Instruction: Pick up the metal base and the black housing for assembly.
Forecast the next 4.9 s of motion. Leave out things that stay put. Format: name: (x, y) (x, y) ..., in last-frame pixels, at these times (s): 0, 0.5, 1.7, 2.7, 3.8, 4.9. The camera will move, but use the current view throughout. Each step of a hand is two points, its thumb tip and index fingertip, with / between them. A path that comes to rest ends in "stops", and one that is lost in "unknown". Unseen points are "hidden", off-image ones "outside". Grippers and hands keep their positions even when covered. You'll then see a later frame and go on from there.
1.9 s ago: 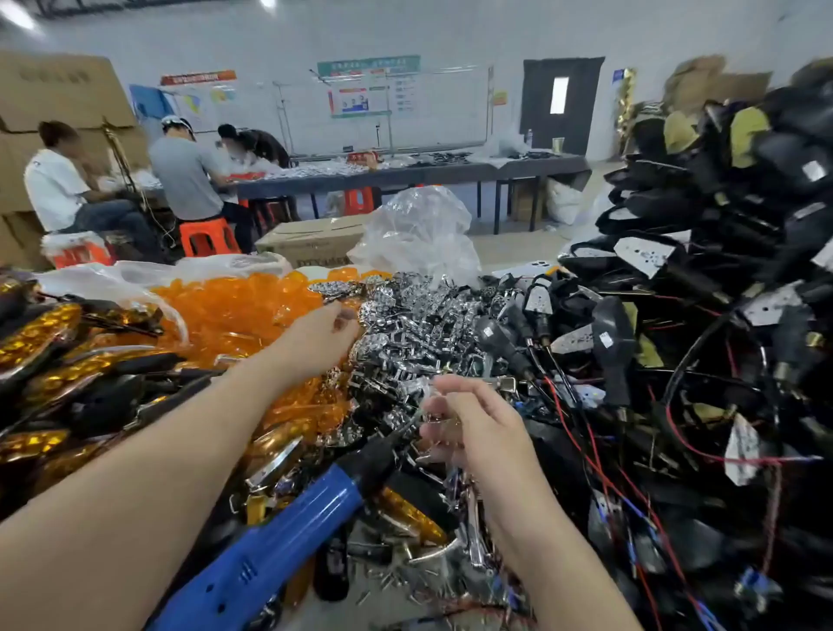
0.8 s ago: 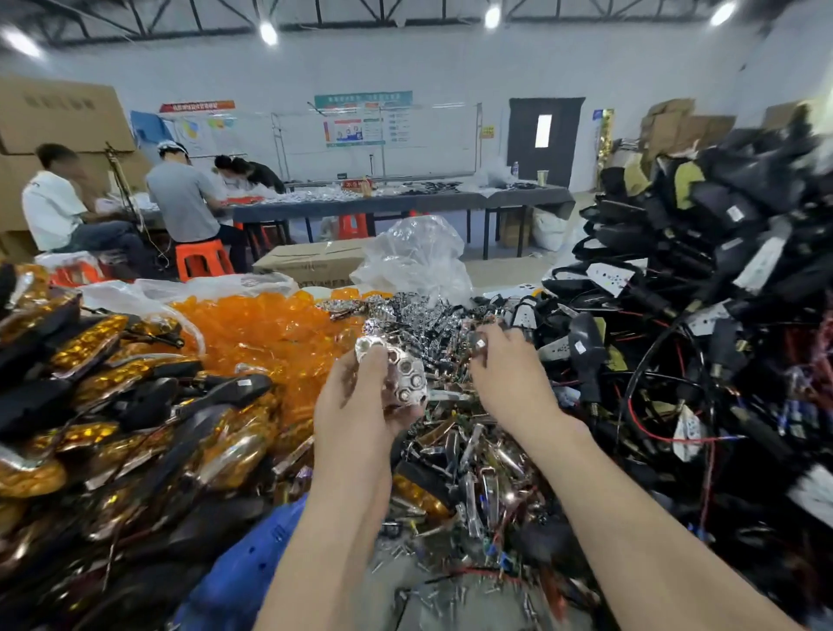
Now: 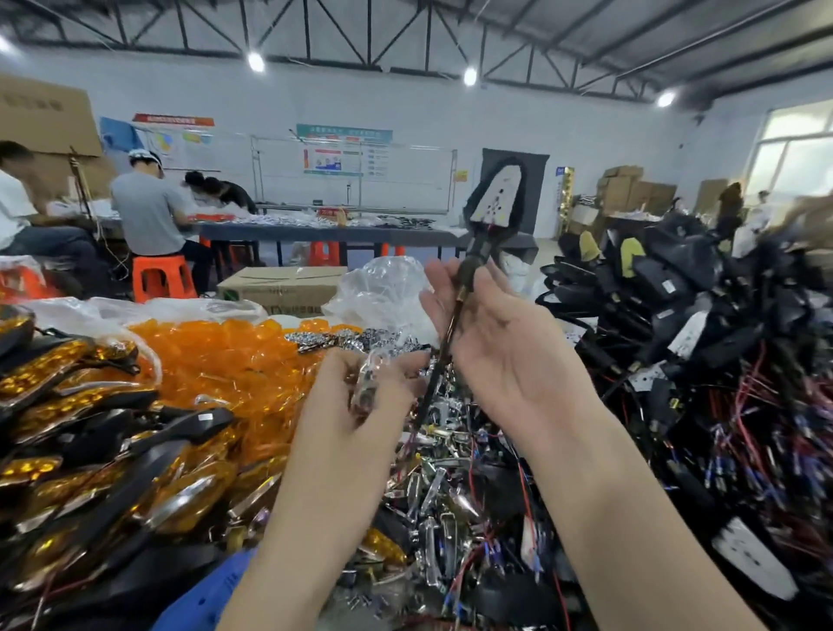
chrome reflector base with round holes: (371, 379) (404, 410) (400, 427) (373, 442) (329, 472) hidden
black lamp housing with LED board and wire: (495, 208) (495, 329) (495, 392) (477, 402) (528, 404) (482, 401)
left hand: (399, 362)/(399, 370) (447, 409)/(430, 404) (442, 432)/(422, 420) (414, 451)/(407, 432) (362, 456)/(377, 458) unknown
right hand: (470, 274)/(455, 255) (451, 392)/(436, 361) (501, 374)/(499, 355) (485, 385)/(478, 363) (536, 387)/(535, 367) (495, 375)/(484, 357)

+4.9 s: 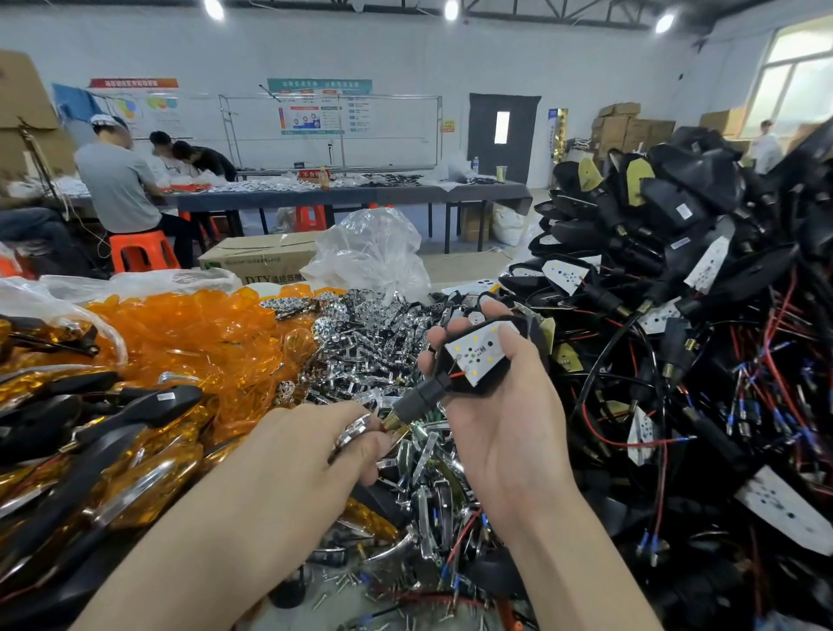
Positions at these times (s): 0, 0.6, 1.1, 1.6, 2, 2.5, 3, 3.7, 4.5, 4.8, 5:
chrome reflector base with round holes: hidden (343, 446) (347, 440) (365, 441) (394, 433) (364, 436) (329, 402) (320, 400) (435, 491) outside outside
black lamp housing with LED board and wire: (474, 358) (468, 361) (479, 381) (488, 377) (486, 370) (458, 378) (454, 384) (454, 386) (463, 377) (457, 386) (462, 385)
right hand: (487, 326)/(472, 305) (478, 330)/(469, 307) (481, 343)/(467, 316) (492, 343)/(486, 317) (493, 336)/(488, 318) (473, 352)/(452, 329) (460, 360)/(444, 346) (462, 360)/(446, 355) (475, 348)/(455, 346) (472, 359)/(466, 346) (474, 362)/(466, 348)

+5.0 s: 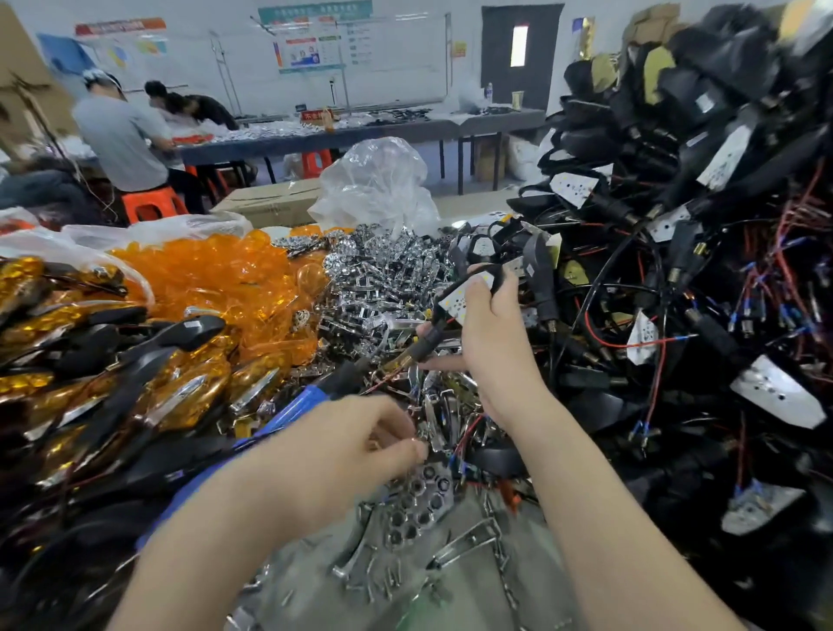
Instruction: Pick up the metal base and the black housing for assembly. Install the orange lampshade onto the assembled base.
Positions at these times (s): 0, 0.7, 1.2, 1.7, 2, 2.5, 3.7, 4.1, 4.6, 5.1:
chrome reflector base with round holes: (418, 505) (385, 330) (465, 324) (477, 313) (393, 282) (406, 286) (419, 283) stops
black lamp housing with LED board and wire: (465, 299) (474, 294) (472, 290) (474, 287) (468, 282) (456, 275) (446, 309) stops
left hand: (431, 441)/(420, 437) (400, 323)/(361, 252) (447, 312)/(428, 308) (475, 351)/(471, 332) (414, 311)/(404, 260) (425, 317)/(403, 254) (409, 301)/(419, 244) (405, 306)/(419, 249) (403, 310)/(414, 255) (405, 311)/(410, 257)
right hand: (476, 276)/(468, 263) (482, 272)/(472, 259) (483, 269)/(471, 262) (478, 264)/(467, 255) (479, 256)/(462, 253) (464, 252)/(446, 245) (469, 246)/(404, 255) (464, 253)/(406, 264) stops

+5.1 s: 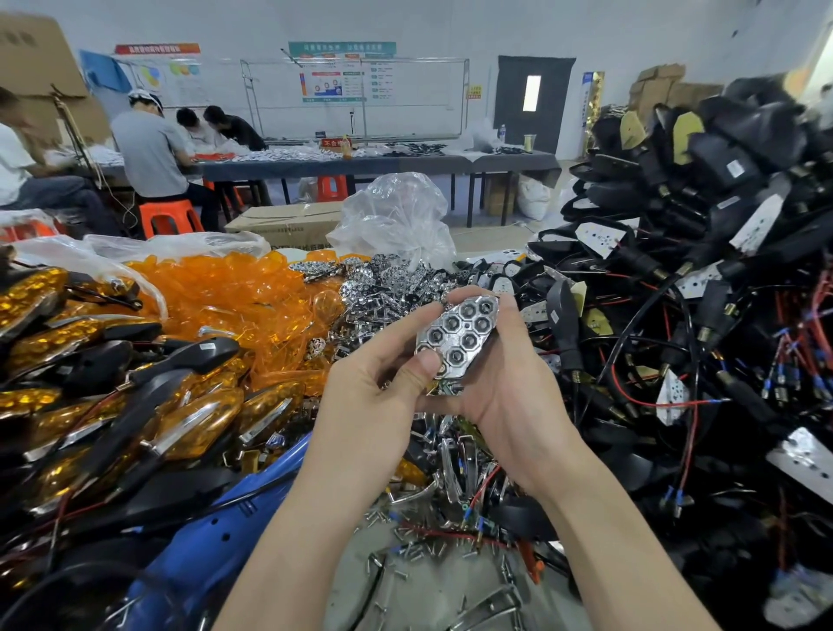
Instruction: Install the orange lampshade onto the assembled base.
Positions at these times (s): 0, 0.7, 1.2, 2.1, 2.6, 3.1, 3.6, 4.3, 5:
chrome reflector base with round holes: (457, 336) (547, 438) (583, 461) (570, 475) (569, 474) (493, 523) (459, 536) (447, 539) (456, 546)
black lamp housing with LED board and wire: (476, 360) (517, 464) (550, 484) (535, 503) (536, 507) (497, 534) (464, 549) (456, 552) (462, 559)
left hand: (435, 354)/(445, 300) (469, 515)/(468, 433) (442, 560)/(441, 540) (441, 562)/(443, 545) (450, 575)/(456, 548) (454, 563)/(471, 519) (439, 543)/(456, 497) (448, 545)/(462, 529) (455, 554)/(462, 501)
right hand: (499, 294)/(441, 305) (562, 399)/(532, 389) (612, 426)/(569, 407) (587, 432)/(554, 429) (577, 428)/(552, 436) (497, 473)/(474, 479) (455, 502)/(439, 510) (457, 488)/(414, 490) (472, 484)/(433, 516)

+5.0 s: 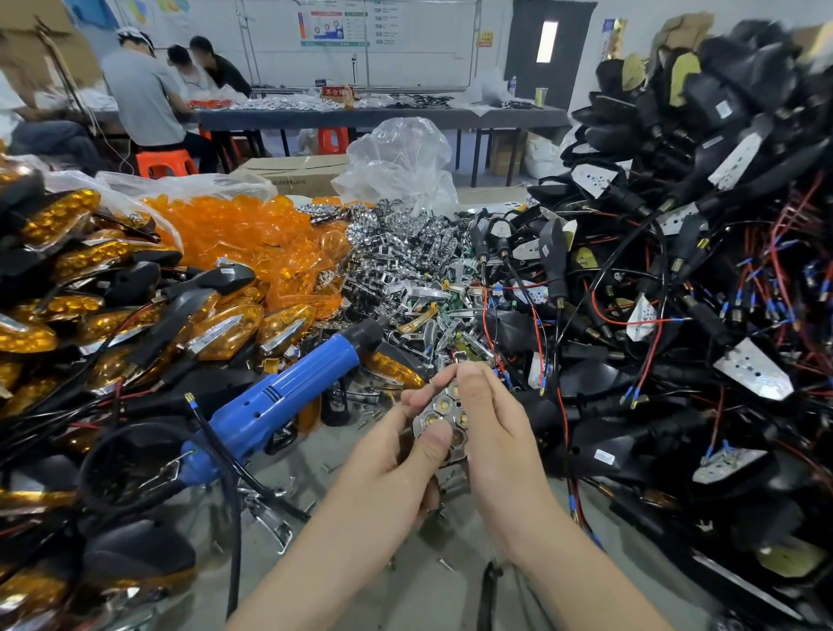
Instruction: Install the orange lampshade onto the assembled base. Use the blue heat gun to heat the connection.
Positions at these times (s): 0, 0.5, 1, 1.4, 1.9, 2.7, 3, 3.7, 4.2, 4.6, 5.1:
chrome reflector base with round holes: (446, 415) (443, 414) (448, 411) (453, 407) (501, 384) (507, 377) (450, 346) (432, 272) (437, 276) (481, 317) (464, 378)
black lamp housing with LED board and wire: (450, 424) (449, 424) (452, 421) (457, 417) (486, 410) (488, 405) (434, 374) (421, 294) (430, 295) (470, 346) (455, 413)
orange translucent lampshade: hidden hidden hidden hidden hidden hidden hidden hidden (328, 257) (326, 244) (385, 370)
left hand: (445, 419)/(453, 384) (462, 429)/(466, 381) (465, 430)/(468, 379) (467, 426)/(474, 376) (458, 415)/(464, 389) (377, 328)/(390, 319) (316, 268)/(311, 251) (311, 232)/(289, 240) (337, 255)/(316, 248) (318, 226)/(338, 219) (377, 353)/(375, 343)
right hand: (461, 368)/(428, 393) (456, 366)/(431, 397) (459, 370)/(436, 398) (467, 367)/(442, 386) (504, 339)/(488, 349) (469, 379)/(489, 343) (415, 349)/(436, 318) (415, 258)/(416, 250) (430, 253)/(432, 243) (460, 292)/(458, 285) (443, 355)/(448, 339)

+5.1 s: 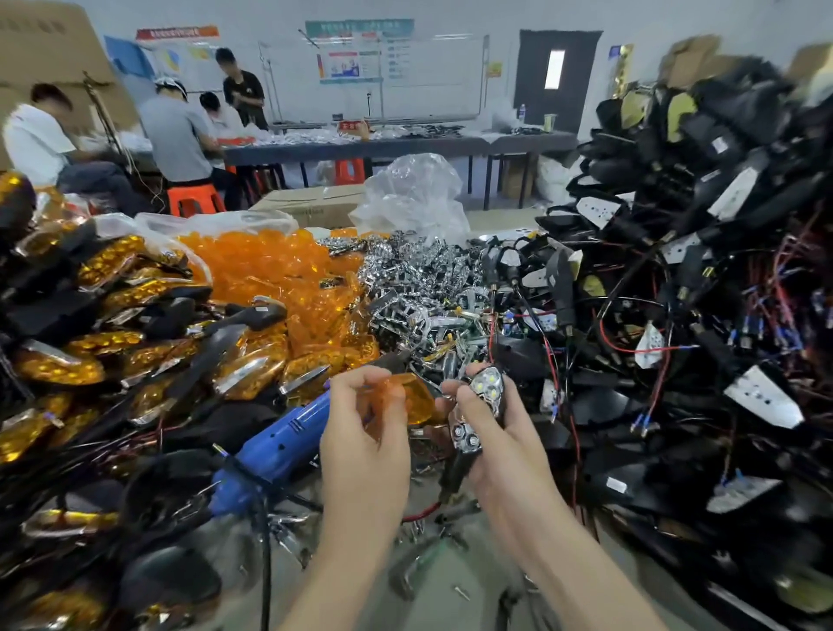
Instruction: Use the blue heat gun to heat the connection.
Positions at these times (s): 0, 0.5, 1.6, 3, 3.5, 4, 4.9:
chrome reflector base with round holes: (476, 409) (478, 414) (502, 405) (498, 403) (489, 401) hidden hidden
black lamp housing with LED board and wire: (469, 442) (469, 447) (491, 432) (507, 424) (498, 424) (496, 416) (482, 450)
orange translucent lampshade: (402, 401) (413, 403) (428, 413) (457, 417) (466, 416) (471, 414) (479, 425)
left hand: (395, 385)/(392, 376) (393, 390)/(388, 388) (450, 423)/(445, 385) (488, 448)/(483, 386) (489, 452)/(481, 383) (491, 453)/(483, 391) (469, 417)/(491, 394)
right hand: (456, 386)/(460, 371) (444, 396)/(456, 384) (492, 373)/(491, 363) (482, 398)/(482, 371) (486, 378)/(465, 378) (502, 374)/(455, 381) (489, 378)/(454, 395)

